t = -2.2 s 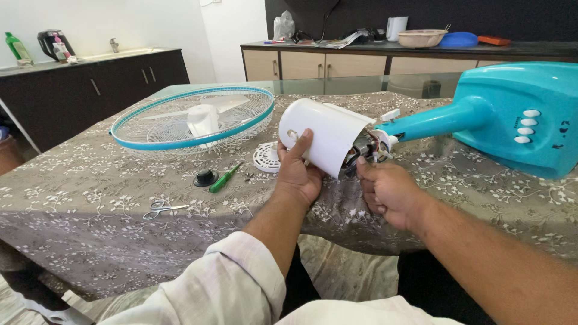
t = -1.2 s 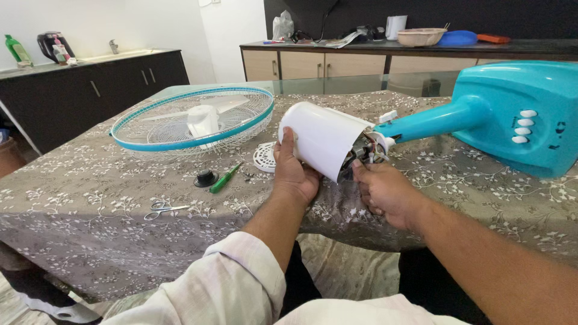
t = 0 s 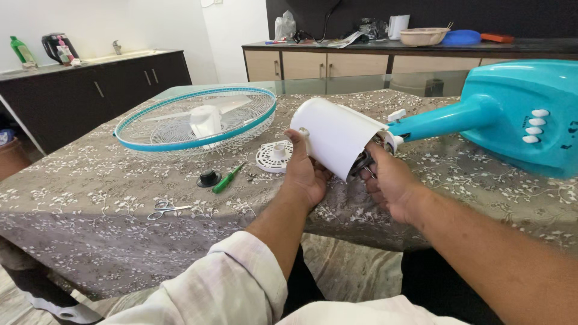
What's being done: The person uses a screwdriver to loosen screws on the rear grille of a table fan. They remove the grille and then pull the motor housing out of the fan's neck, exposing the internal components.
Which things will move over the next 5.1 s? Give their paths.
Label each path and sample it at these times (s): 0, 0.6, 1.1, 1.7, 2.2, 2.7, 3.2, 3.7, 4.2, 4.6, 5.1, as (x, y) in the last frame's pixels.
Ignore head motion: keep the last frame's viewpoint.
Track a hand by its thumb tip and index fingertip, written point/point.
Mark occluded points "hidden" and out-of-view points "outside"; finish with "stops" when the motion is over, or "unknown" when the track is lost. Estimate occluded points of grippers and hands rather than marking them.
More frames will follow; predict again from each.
white plastic motor cover: (336, 135) (333, 132) (334, 127) (335, 125) (332, 129) (330, 134) (332, 132) (272, 124) (266, 129) (276, 129) (333, 130)
turquoise table fan body with motor: (482, 112) (483, 110) (472, 108) (469, 109) (469, 109) (473, 109) (475, 109) (484, 111) (504, 114) stops
left hand: (285, 131)/(317, 136) (329, 110)/(327, 131) (330, 117)/(312, 127) (337, 117)/(309, 120) (299, 132)/(317, 127) (296, 133)/(313, 133) (329, 123)/(308, 132) (257, 118)/(272, 131) (252, 130)/(266, 137) (238, 141)/(270, 124) (279, 121)/(336, 123)
right hand: (368, 141)/(369, 173) (371, 141)/(369, 173) (374, 137)/(371, 172) (385, 134)/(371, 173) (382, 134)/(370, 174) (375, 139)/(367, 178) (376, 141)/(367, 174) (379, 141)/(369, 173) (377, 146)/(369, 172) (372, 156)/(376, 167) (360, 143)/(387, 117)

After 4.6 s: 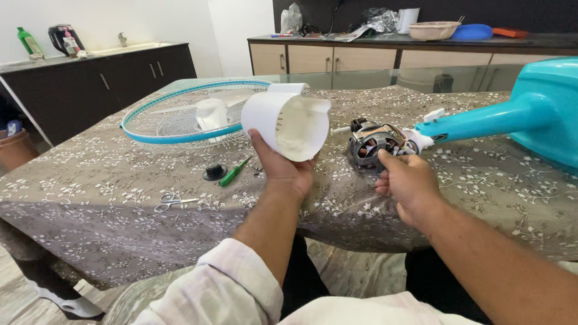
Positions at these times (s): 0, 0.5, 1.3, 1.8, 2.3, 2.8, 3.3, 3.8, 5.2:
white plastic motor cover: (286, 123) (346, 125) (304, 106) (304, 103) (302, 98) (302, 114) stops
turquoise table fan body with motor: (524, 113) (525, 115) (525, 115) (528, 113) (525, 111) (529, 113) (538, 113) (510, 116) (504, 112)
left hand: (248, 134)/(280, 118) (290, 115)/(348, 118) (295, 134)/(295, 125) (295, 123)/(297, 123) (304, 122)/(293, 119) (384, 152)/(393, 161) (378, 153)/(378, 159) (354, 158)/(354, 165) (386, 166)/(376, 138)
right hand: (383, 153)/(386, 165) (372, 139)/(400, 113) (382, 150)/(393, 135) (390, 163)/(397, 171) (394, 161)/(401, 174) (444, 144)/(434, 156) (488, 136)/(477, 145) (482, 136)/(465, 136) (427, 152)/(428, 157)

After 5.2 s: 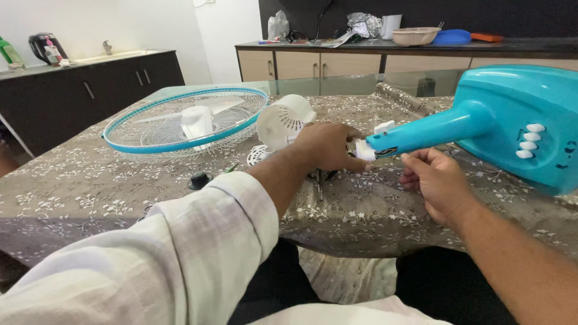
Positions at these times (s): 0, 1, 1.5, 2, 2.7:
right hand: (406, 158)/(407, 163) (424, 128)/(420, 131) (376, 132)/(403, 124) (379, 133)/(378, 131) (373, 130)/(373, 116)

